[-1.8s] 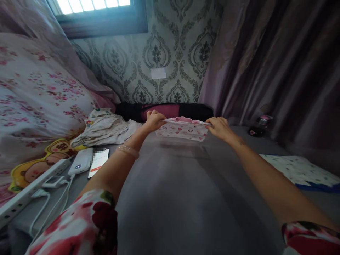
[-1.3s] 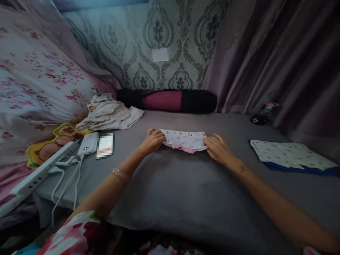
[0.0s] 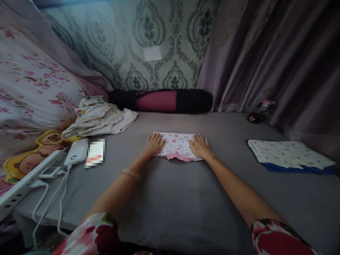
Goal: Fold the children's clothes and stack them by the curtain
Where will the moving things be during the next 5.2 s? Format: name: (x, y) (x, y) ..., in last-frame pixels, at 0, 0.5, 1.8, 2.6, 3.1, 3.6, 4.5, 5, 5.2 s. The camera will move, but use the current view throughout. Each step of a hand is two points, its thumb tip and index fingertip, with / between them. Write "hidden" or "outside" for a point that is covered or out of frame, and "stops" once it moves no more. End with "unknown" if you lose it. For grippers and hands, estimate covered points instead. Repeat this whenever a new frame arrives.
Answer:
left hand: (164, 141)/(163, 136) (169, 140)/(168, 134) (171, 140)/(170, 134) (155, 142)/(155, 137) (153, 144)/(154, 138) (151, 145)/(153, 138) (149, 144)/(152, 136) stops
right hand: (190, 140)/(194, 135) (186, 140)/(188, 135) (178, 141)/(178, 135) (194, 141)/(195, 135) (184, 142)/(184, 137) (175, 143)/(176, 136) (161, 140)/(163, 134) (155, 140)/(157, 135) (154, 140)/(156, 135)

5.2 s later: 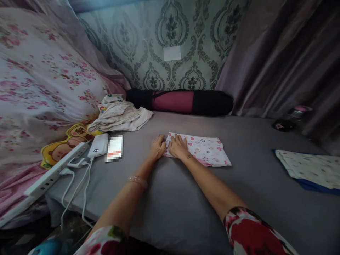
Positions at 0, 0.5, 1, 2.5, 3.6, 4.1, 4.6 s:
left hand: (163, 143)/(165, 136) (161, 141)/(163, 134) (162, 141)/(164, 135) (174, 150)/(173, 141) (170, 147)/(172, 141) stops
right hand: (170, 141)/(171, 136) (164, 140)/(166, 136) (167, 142)/(169, 135) (187, 144)/(188, 137) (201, 145)/(203, 140) (211, 146)/(212, 141) (188, 156)/(186, 146)

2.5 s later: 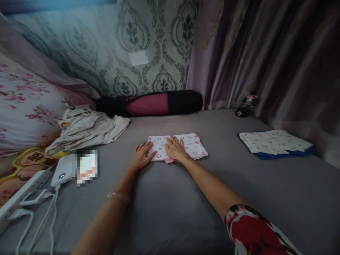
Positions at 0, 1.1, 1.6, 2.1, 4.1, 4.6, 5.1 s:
white child's top with pink print and pink collar: (175, 147) (175, 147) (175, 147) (175, 147) (173, 148) (174, 149) (200, 141)
left hand: (155, 152)/(154, 144) (151, 151)/(153, 145) (151, 150)/(154, 145) (151, 150)/(154, 144) (151, 147)/(146, 149) (153, 145)/(148, 147) (179, 137)/(176, 140)
right hand: (167, 144)/(168, 138) (181, 143)/(182, 137) (189, 141)/(190, 136) (169, 156)/(167, 146) (194, 141)/(198, 143) (194, 140)/(199, 141) (217, 128)/(221, 128)

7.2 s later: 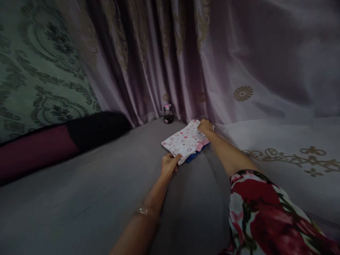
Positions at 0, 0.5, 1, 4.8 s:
white child's top with pink print and pink collar: (187, 141) (188, 141) (143, 188) (143, 188)
right hand: (201, 126)/(201, 124) (195, 129)/(198, 128) (189, 126)/(190, 126) (55, 238)/(63, 217)

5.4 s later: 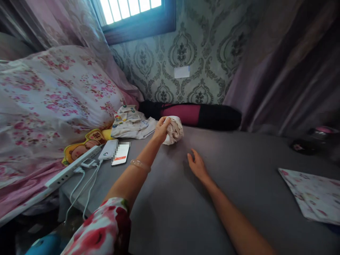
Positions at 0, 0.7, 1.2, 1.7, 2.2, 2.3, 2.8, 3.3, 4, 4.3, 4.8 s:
cream long-sleeved child's shirt with pastel dots: (173, 130) (204, 144) (219, 154) (220, 161) (216, 158) (217, 158) (212, 159) (208, 160) (199, 138) (204, 139) (212, 130)
left hand: (171, 117)/(170, 119) (199, 132)/(198, 131) (203, 151)/(206, 145) (214, 150)/(209, 156) (202, 138)/(203, 150) (199, 140)/(200, 147) (194, 149)/(191, 151) (181, 144)/(180, 145) (176, 108)/(176, 109) (181, 113)/(180, 114) unknown
right hand: (189, 155)/(189, 149) (233, 137)/(227, 135) (245, 142)/(239, 142) (226, 147)/(221, 144) (224, 147)/(221, 147) (227, 146)/(224, 146) (226, 149)/(223, 149) (235, 163)/(227, 155) (246, 118)/(241, 119) (240, 119)/(236, 121) (250, 108)/(245, 109)

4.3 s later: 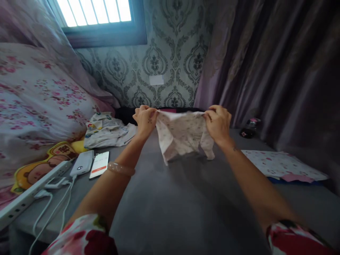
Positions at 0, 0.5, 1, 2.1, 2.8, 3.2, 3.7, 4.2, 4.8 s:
cream long-sleeved child's shirt with pastel dots: (181, 132) (185, 124) (181, 128) (182, 135) (181, 151) (178, 173) (175, 178) (176, 183) (176, 183)
right hand: (204, 116)/(202, 117) (208, 107)/(205, 108) (204, 110)/(202, 112) (202, 108)/(202, 108) (224, 123)/(219, 119) (197, 132)/(196, 133) (191, 148)/(191, 150) (183, 149)/(184, 149) (182, 142)/(183, 141)

